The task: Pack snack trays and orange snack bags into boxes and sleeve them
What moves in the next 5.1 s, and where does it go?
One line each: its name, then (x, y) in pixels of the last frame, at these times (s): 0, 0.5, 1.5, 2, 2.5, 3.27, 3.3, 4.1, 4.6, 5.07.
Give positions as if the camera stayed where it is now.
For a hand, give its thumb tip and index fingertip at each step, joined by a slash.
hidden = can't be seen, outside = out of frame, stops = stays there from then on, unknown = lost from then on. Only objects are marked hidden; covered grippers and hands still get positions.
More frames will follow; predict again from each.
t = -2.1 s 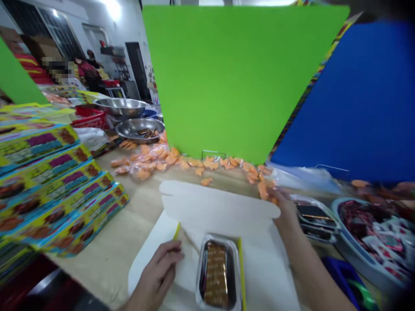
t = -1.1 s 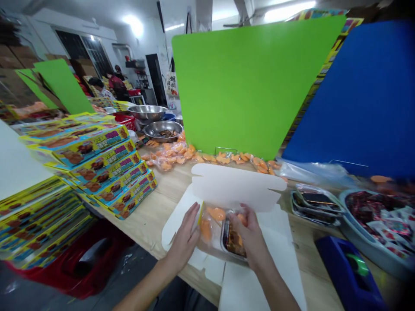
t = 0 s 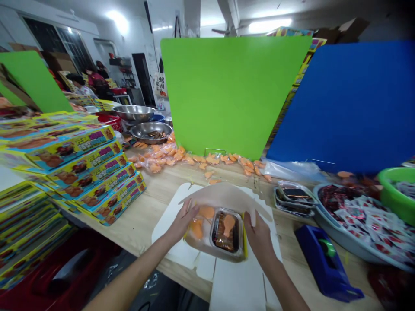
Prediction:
yellow printed snack box: (217, 225) (217, 231) (218, 223) (218, 224) (219, 224) (219, 227) (220, 227) (217, 228) (228, 229) (232, 228)
left hand: (198, 206)/(198, 193) (193, 237)/(201, 211) (195, 221)/(203, 218) (196, 218)/(203, 215) (188, 210)/(187, 199) (185, 210)/(178, 223) (185, 211)/(180, 222) (194, 221)/(192, 216) (205, 237)/(208, 222) (214, 237)/(227, 227)
right hand: (246, 213)/(242, 206) (240, 236)/(241, 216) (253, 220)/(243, 221) (256, 207)/(250, 220) (247, 234)/(246, 213) (247, 232)/(247, 214) (245, 232)/(246, 214) (242, 234)/(239, 218) (255, 234)/(251, 222) (258, 233)/(252, 222)

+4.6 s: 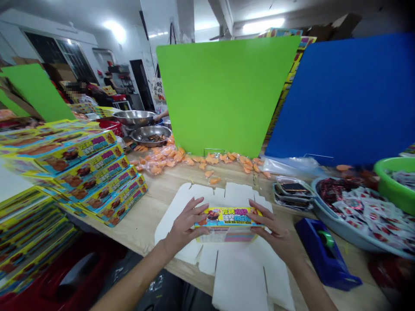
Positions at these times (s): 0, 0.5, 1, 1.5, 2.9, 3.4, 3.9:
yellow printed snack box: (227, 223) (231, 223) (238, 225) (237, 225) (238, 212) (171, 191) (136, 210)
left hand: (205, 231)/(208, 217) (214, 231)/(226, 221) (219, 226)/(234, 220) (222, 228)/(232, 217) (226, 225)/(232, 217) (171, 211)/(179, 200) (152, 228)/(158, 214)
right hand: (254, 227)/(249, 215) (256, 226)/(250, 215) (350, 248)/(345, 250) (349, 264)/(352, 273) (232, 213)/(243, 218) unknown

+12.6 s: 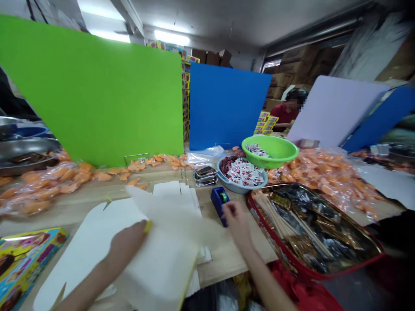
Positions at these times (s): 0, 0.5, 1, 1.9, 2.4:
yellow printed snack box: (165, 251) (144, 222) (146, 222) (149, 221) (153, 220)
wrapped wooden chopsticks: hidden (270, 210) (274, 193) (141, 224) (141, 224)
snack tray with gold packet: (205, 172) (205, 172) (205, 172) (201, 169) (184, 185)
left hand: (143, 233)/(145, 230) (122, 227)/(119, 225) (118, 233)/(118, 224) (113, 231)/(116, 222) (116, 229)/(120, 219)
right hand: (229, 202)/(229, 204) (278, 211)/(276, 215) (285, 199)/(281, 197) (195, 175)/(199, 169) (193, 206)/(183, 197)

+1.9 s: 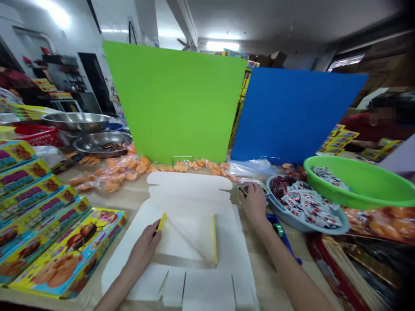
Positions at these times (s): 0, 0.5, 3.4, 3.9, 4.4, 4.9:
yellow printed snack box: (188, 229) (192, 229) hidden (209, 236) stops
snack tray with gold packet: (253, 187) (242, 208) hidden hidden (224, 250) (224, 250)
clear bag of orange snacks: hidden hidden (176, 178) (168, 165) (134, 206) (195, 246)
left hand: (160, 231)/(162, 220) (162, 230)/(166, 220) (179, 165)/(178, 168) (163, 151)/(161, 156) (127, 191)/(127, 194) (188, 234)/(191, 238)
right hand: (243, 193)/(248, 186) (249, 238)/(238, 223) unknown

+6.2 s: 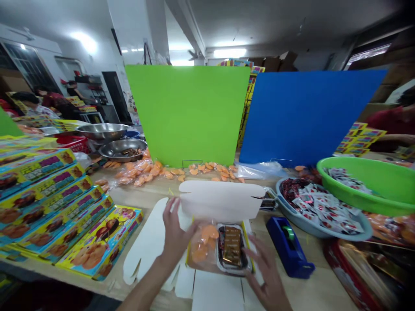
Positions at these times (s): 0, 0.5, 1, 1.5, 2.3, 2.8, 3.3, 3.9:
yellow printed snack box: (219, 233) (220, 232) (221, 237) (221, 250) stops
left hand: (196, 216)/(182, 197) (193, 204)/(195, 195) (201, 225)/(200, 208) (193, 268)/(202, 232) (195, 254)/(203, 246) (195, 248)/(202, 245) (183, 235)/(184, 219) (184, 230)/(175, 255)
right hand: (249, 262)/(248, 246) (251, 214)/(252, 217) (249, 227)/(246, 219) (249, 267)/(246, 238) (251, 234)/(245, 236) (258, 228)/(250, 234) (253, 256)/(248, 237) (250, 254)/(247, 236)

